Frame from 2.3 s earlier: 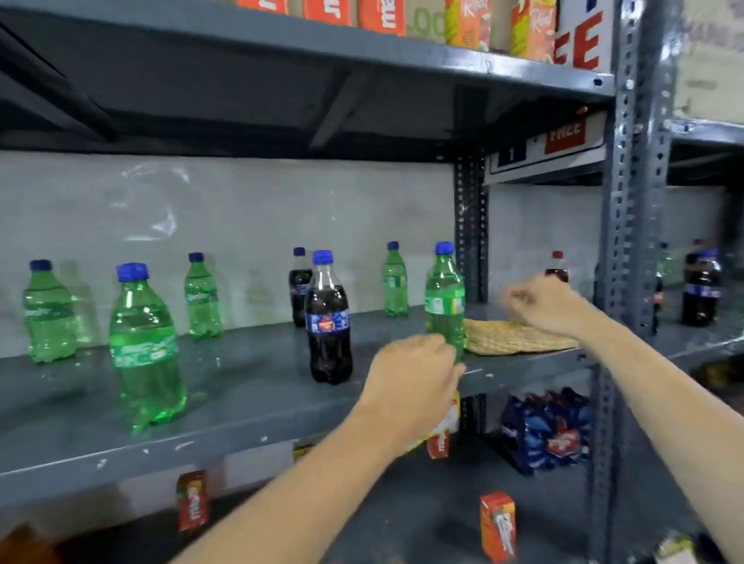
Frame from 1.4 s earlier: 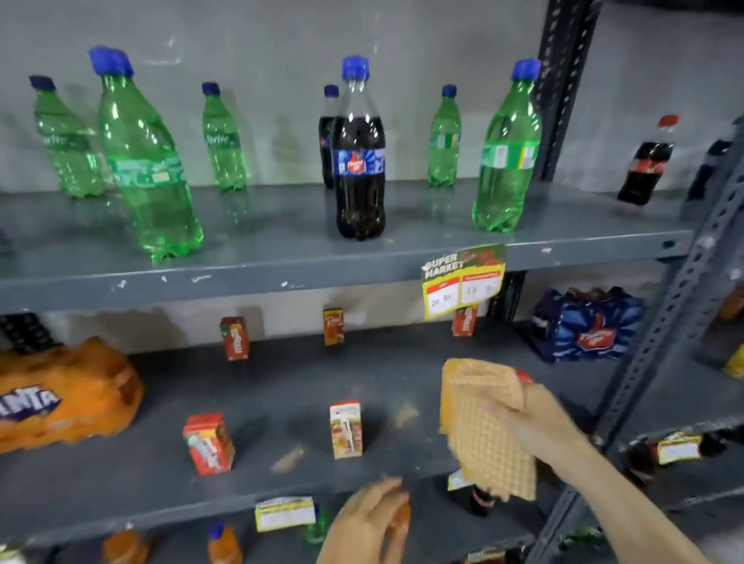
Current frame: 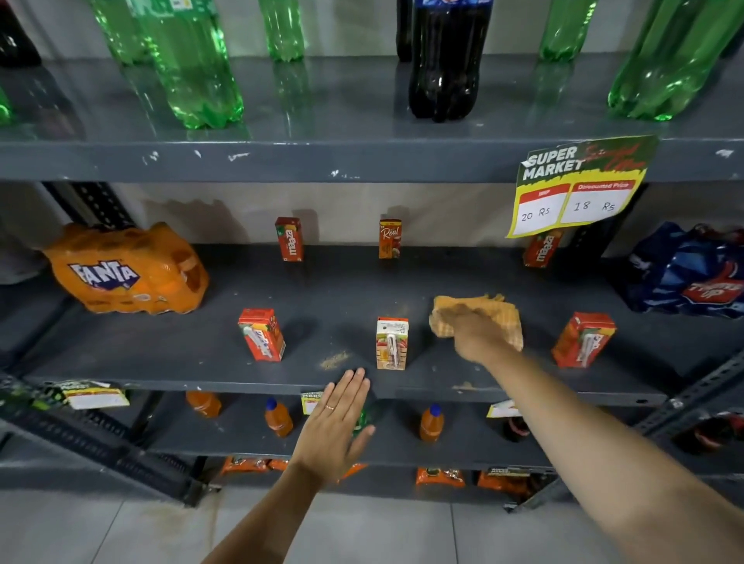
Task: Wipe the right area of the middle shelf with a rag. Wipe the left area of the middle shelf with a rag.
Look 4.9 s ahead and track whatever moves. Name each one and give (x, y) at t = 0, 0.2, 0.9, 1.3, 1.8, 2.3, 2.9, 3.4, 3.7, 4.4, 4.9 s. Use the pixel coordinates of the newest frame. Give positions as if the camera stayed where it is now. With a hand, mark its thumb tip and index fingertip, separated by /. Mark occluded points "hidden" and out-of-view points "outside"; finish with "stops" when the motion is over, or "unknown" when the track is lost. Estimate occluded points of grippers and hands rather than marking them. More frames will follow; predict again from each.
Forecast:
yellow checked rag: (479, 319) (482, 375) (506, 346) (454, 312) (439, 312) (403, 436) (349, 299) (321, 357) (309, 304) (298, 343) (310, 386)
left hand: (371, 423)/(364, 380) (370, 422)/(364, 379) (374, 421)/(364, 379) (346, 425)/(335, 382) (334, 430)/(328, 385) (274, 429)/(274, 385) (237, 417)/(231, 369) (239, 416)/(229, 368) (237, 414)/(229, 367) (237, 415)/(229, 368) (223, 411)/(219, 367)
right hand: (468, 336)/(443, 314) (481, 406)/(440, 366) (521, 378)/(474, 342) (469, 316)/(444, 307) (435, 336)/(405, 319) (371, 419)/(371, 428) (319, 314)/(335, 301) (316, 377)/(303, 356) (310, 320)/(330, 305) (321, 348)/(304, 333) (306, 370)/(309, 363)

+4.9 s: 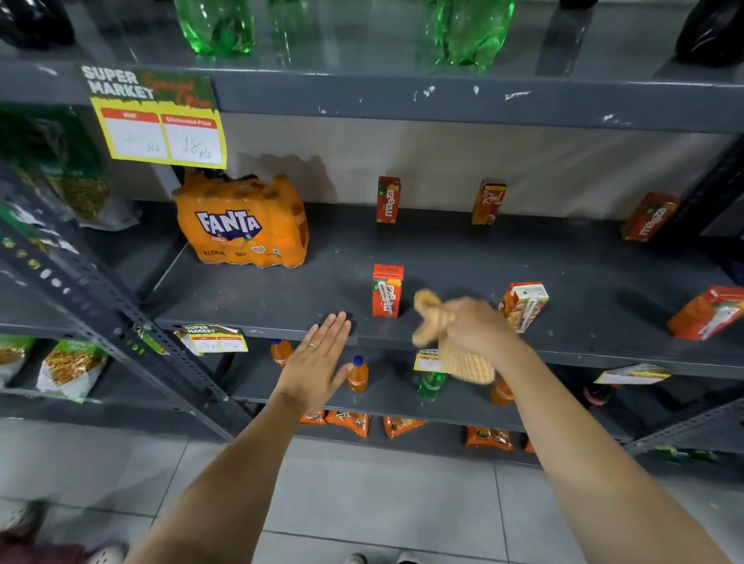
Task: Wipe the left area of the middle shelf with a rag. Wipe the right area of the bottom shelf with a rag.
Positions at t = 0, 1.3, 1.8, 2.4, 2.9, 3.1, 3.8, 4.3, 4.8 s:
yellow checked rag: (451, 341) (352, 231) (309, 276) (329, 286) (304, 280) (302, 312) (210, 287) (186, 277) (255, 302)
left hand: (351, 361)/(344, 319) (243, 337)/(244, 303) (243, 338)/(243, 303) (212, 345)/(213, 311) (211, 345)/(211, 309) (207, 352)/(203, 313) (175, 347)/(155, 310) (195, 345)/(174, 313) (186, 362)/(169, 313)
right hand: (448, 326)/(440, 319) (327, 237)/(334, 233) (299, 277)/(305, 285) (321, 295)/(326, 289) (312, 286)/(316, 278) (314, 313)/(323, 311) (228, 296)/(207, 302) (189, 265)/(182, 267) (265, 297)/(253, 304)

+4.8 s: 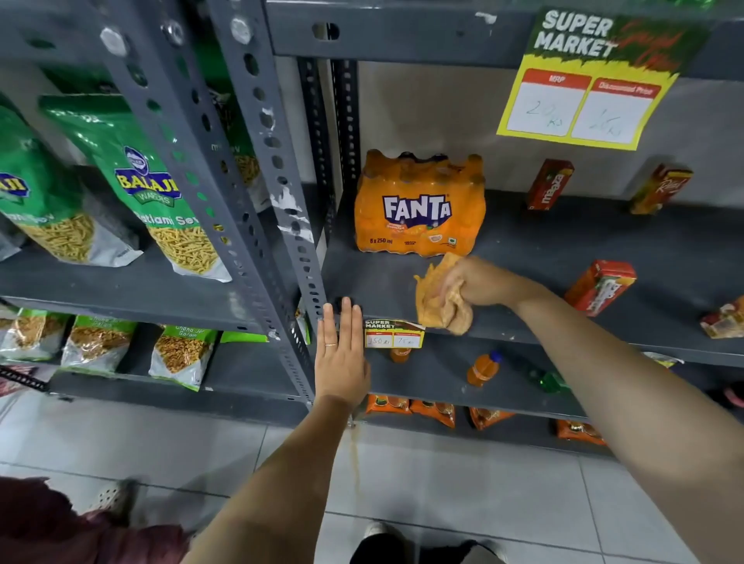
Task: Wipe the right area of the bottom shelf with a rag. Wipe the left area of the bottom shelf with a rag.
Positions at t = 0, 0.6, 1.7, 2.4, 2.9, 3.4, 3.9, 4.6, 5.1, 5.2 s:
yellow checked rag: (442, 297) (458, 321) (478, 272) (499, 228) (500, 299) (707, 331) (611, 191) (645, 301) (636, 268) (645, 290)
left hand: (358, 358)/(348, 306) (355, 361)/(348, 307) (419, 316)/(413, 287) (420, 315)/(411, 286) (420, 316)/(411, 290) (521, 291)/(512, 262) (524, 295)/(510, 267) stops
right hand: (455, 292)/(438, 299) (475, 320)/(455, 324) (495, 280)/(494, 270) (487, 201)/(491, 192) (492, 316)/(466, 294) outside/(685, 304) (614, 196)/(602, 184) (662, 313)/(631, 307) (631, 284)/(606, 268) (643, 308)/(607, 293)

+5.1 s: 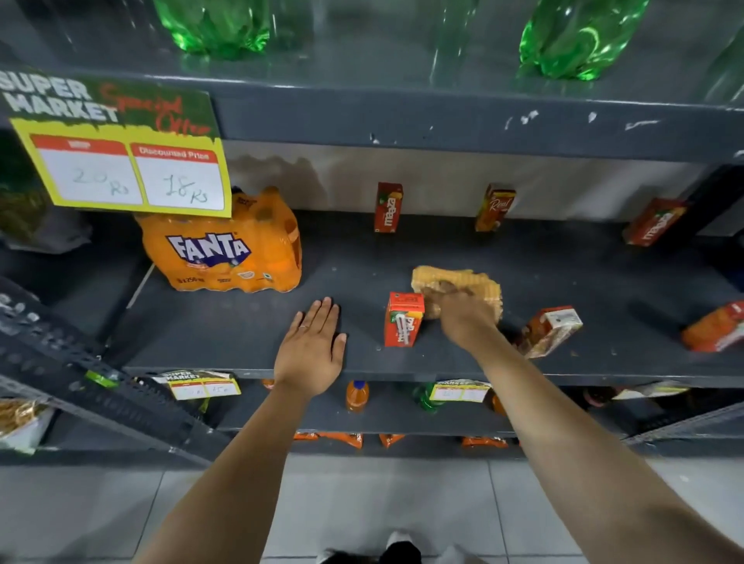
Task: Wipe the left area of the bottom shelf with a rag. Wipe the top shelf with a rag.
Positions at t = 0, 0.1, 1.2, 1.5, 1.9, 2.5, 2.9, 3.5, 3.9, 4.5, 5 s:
yellow checked rag: (458, 291) (463, 314) (549, 243) (512, 264) (593, 329) (554, 253) (633, 381) (623, 300) (646, 325) outside (687, 272)
left hand: (339, 332)/(331, 302) (339, 333)/(331, 303) (539, 348)/(520, 323) (535, 345)/(518, 324) (498, 329)/(474, 302) (492, 333)/(473, 311) (492, 334)/(474, 312) (490, 334)/(473, 313) (501, 340)/(486, 313) (629, 350)/(628, 336) (620, 323)/(593, 299)
right hand: (451, 309)/(435, 291) (459, 333)/(434, 318) (547, 239)/(546, 247) (518, 282)/(488, 270) (613, 346)/(565, 335) (547, 268)/(536, 257) (650, 416)/(614, 410) (622, 312)/(610, 295) (663, 336)/(645, 324) outside (675, 265)/(663, 265)

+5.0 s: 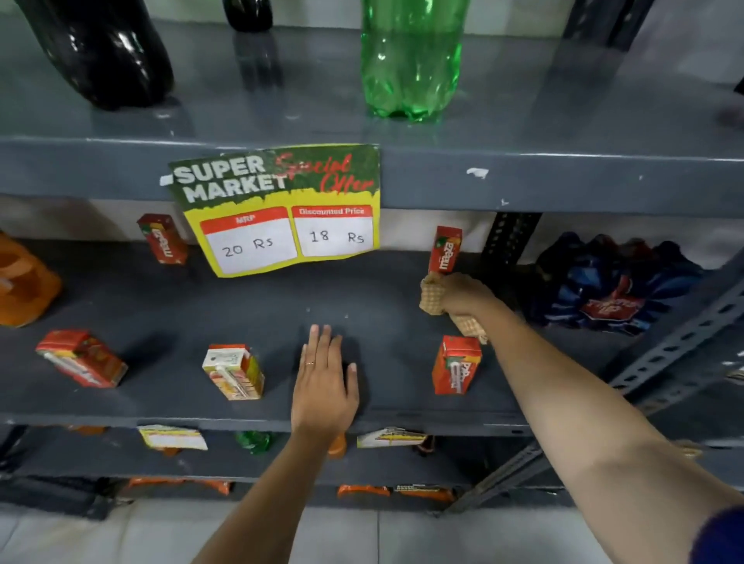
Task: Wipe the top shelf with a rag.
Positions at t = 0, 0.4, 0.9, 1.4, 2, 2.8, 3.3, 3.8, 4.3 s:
yellow checked rag: (448, 305) (482, 349) (459, 284) (518, 362) (516, 409) (373, 352) (371, 540) hidden (701, 77)
left hand: (350, 361)/(335, 335) (349, 362)/(331, 333) (349, 364)/(337, 337) (348, 367)/(340, 341) (349, 366)/(340, 340) (322, 426)/(308, 383) (298, 484)/(291, 415) (297, 153)/(275, 70) (284, 151)/(271, 86)
right hand: (428, 297)/(432, 297) (466, 341)/(462, 346) (459, 299)/(452, 285) (494, 374)/(486, 371) (497, 441)/(495, 402) (366, 385)/(350, 355) (380, 505)/(355, 502) unknown

